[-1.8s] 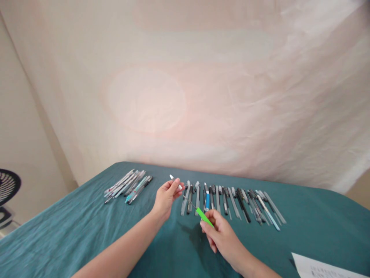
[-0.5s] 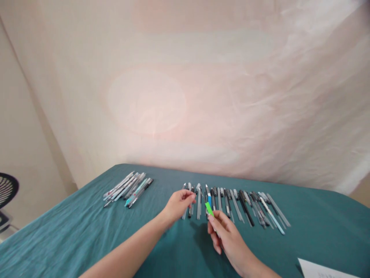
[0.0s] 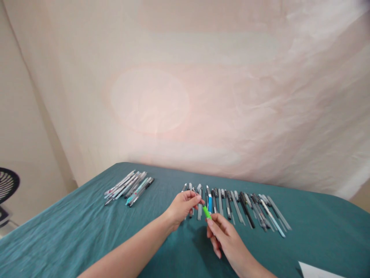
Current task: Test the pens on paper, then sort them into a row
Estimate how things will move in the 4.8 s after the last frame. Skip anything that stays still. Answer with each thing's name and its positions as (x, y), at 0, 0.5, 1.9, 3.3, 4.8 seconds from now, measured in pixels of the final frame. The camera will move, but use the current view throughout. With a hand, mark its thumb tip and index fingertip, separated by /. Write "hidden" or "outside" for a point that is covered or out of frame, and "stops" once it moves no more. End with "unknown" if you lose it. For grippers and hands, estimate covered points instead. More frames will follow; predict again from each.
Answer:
green pen barrel: (208, 215) (190, 221) (182, 202) stops
thin dark pen refill: (199, 200) (172, 188) (184, 187) (178, 197) (178, 197)
left hand: (201, 195)/(201, 200) (174, 180)/(177, 182) (183, 187)/(181, 192) (176, 187)/(175, 194) unknown
right hand: (210, 219)/(209, 226) (191, 226)/(193, 230) (190, 174)/(189, 177) (195, 177)/(194, 183) (190, 184)/(191, 190)

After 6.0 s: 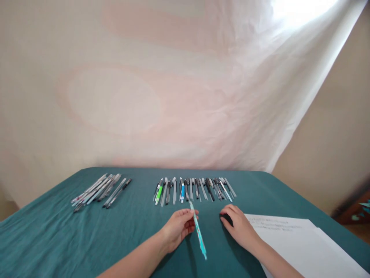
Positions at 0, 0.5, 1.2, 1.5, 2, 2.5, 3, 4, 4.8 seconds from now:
teal pen: (199, 232) (198, 235) (170, 219) (172, 229) (173, 228) (174, 226) (172, 227) (174, 227) (176, 235)
left hand: (194, 211)/(197, 213) (195, 215)/(198, 216) (160, 202)/(167, 197) (161, 203)/(166, 203) (163, 204)/(166, 205) (167, 206)/(174, 201) (168, 209)/(168, 207) (169, 210)/(174, 203) (156, 196)/(157, 196)
right hand: (225, 217)/(221, 216) (229, 222)/(224, 221) (172, 214)/(167, 222) (171, 218)/(166, 229) (172, 217)/(167, 228) (174, 214)/(169, 225) (169, 221)/(169, 228) (174, 215)/(169, 224) (170, 220)/(167, 227)

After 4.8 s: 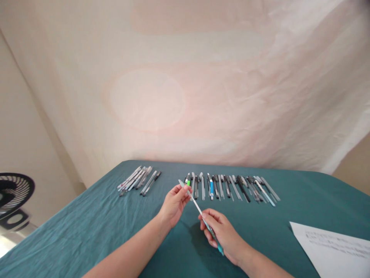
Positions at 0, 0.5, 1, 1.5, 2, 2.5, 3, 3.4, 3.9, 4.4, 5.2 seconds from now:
teal pen: (211, 231) (212, 231) (217, 217) (216, 219) (214, 217) (214, 218) (212, 221) (214, 239) (186, 222) (185, 235) (174, 232)
pale teal pen grip section: (184, 187) (183, 185) (187, 197) (182, 197) (178, 204) (177, 205) stops
white pen refill: (195, 203) (199, 202) (209, 194) (206, 197) (205, 197) (203, 198) (196, 200) (178, 190) (176, 192) (176, 193) (186, 212)
left hand: (187, 188)/(187, 188) (184, 186)/(185, 188) (196, 200)/(196, 195) (189, 196)/(189, 189) (184, 202)/(183, 194) (195, 200)/(196, 198) (189, 188)/(191, 193) (177, 176)/(178, 181) (175, 177)/(177, 183) (176, 179)/(178, 185) (188, 191)/(188, 197)
right hand: (203, 214)/(200, 221) (205, 212)/(201, 218) (213, 203)/(210, 208) (211, 205)/(209, 211) (210, 206)/(208, 212) (209, 207)/(208, 213) (205, 214)/(204, 215) (203, 215)/(203, 217) (184, 219)/(183, 209) (184, 218)/(182, 217) (184, 209)/(188, 215)

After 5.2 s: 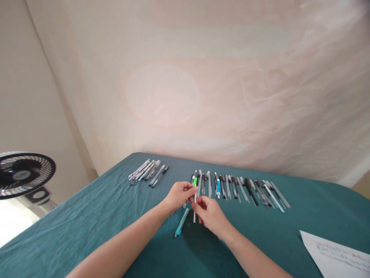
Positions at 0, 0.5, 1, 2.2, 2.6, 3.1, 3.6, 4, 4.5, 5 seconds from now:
white pen refill: (195, 205) (189, 216) stops
clear pen with black grip: (161, 176) (161, 176) (161, 176) (166, 176) (196, 189) (194, 216) (194, 221) (196, 221) (172, 197) (173, 196)
small pen tip cone: hidden hidden hidden hidden hidden hidden hidden (210, 189) (197, 201) (194, 202)
left hand: (197, 187)/(196, 192) (188, 188)/(183, 197) (189, 219)/(179, 223) (164, 178)/(165, 175) (197, 191)/(199, 187) (207, 193)/(208, 204) (206, 198)/(206, 205) (207, 196)/(208, 206) (187, 191)/(183, 193) (188, 194)/(184, 195)
right hand: (192, 203)/(195, 209) (189, 213)/(191, 205) (191, 213)/(189, 211) (201, 200)/(200, 201) (216, 186)/(209, 184) (207, 191)/(204, 196) (206, 193)/(205, 203) (211, 189)/(207, 194) (198, 196)/(200, 198) (197, 202)/(194, 201)

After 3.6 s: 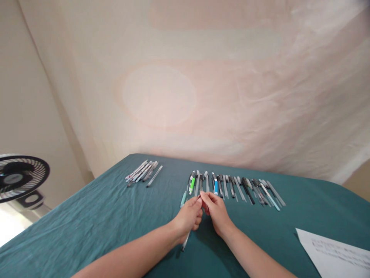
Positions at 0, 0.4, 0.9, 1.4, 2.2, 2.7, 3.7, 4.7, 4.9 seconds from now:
clear pen with black grip: (191, 222) (193, 222) (169, 198) (171, 197) (172, 196) (189, 202) (193, 196) (194, 199) (194, 201)
small pen tip cone: hidden (207, 189) (195, 202) (192, 202) (188, 205) hidden hidden hidden hidden
left hand: (203, 198)/(203, 205) (204, 196)/(205, 206) (184, 191)/(181, 194) (186, 194)/(182, 195) (186, 181)/(186, 191) (190, 181)/(196, 182) (188, 178)/(192, 179) (190, 181)/(192, 182) (190, 180)/(191, 181)
right hand: (203, 193)/(203, 203) (209, 189)/(204, 194) (196, 196)/(197, 198) (195, 202)/(192, 201) (190, 210)/(187, 207) (196, 202)/(194, 211) (196, 200)/(193, 204) (194, 202)/(191, 201) (195, 202)/(191, 205)

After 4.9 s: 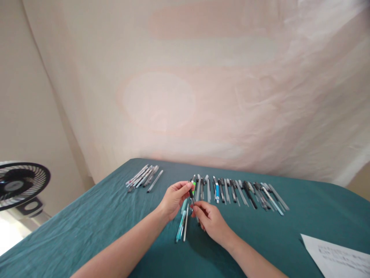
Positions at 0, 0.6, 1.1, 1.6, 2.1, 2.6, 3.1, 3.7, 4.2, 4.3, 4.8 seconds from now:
clear pen with black grip: (195, 207) (204, 200) (204, 202) (204, 203) (198, 210) (197, 209) (198, 209) (201, 205) (206, 229) (206, 233) (198, 231)
black ink refill: hidden hidden hidden hidden hidden (192, 190) (171, 178) (194, 228) (194, 232) (193, 232) (191, 231)
left hand: (190, 185)/(192, 186) (195, 197)/(195, 197) (194, 212)/(192, 215) (195, 214)/(191, 213) (195, 190)/(197, 190) (191, 184)/(191, 186) (167, 164)/(168, 166) (198, 203)/(194, 202) (196, 219)/(193, 213) (196, 220)/(192, 213) (176, 188)/(175, 185)
right hand: (196, 208)/(193, 211) (203, 200)/(202, 203) (202, 201)/(201, 205) (202, 201)/(202, 205) (198, 207)/(197, 211) (197, 208)/(195, 211) (198, 206)/(196, 209) (202, 201)/(200, 199) (203, 221)/(201, 207) (204, 224)/(200, 212) (198, 223)/(197, 217)

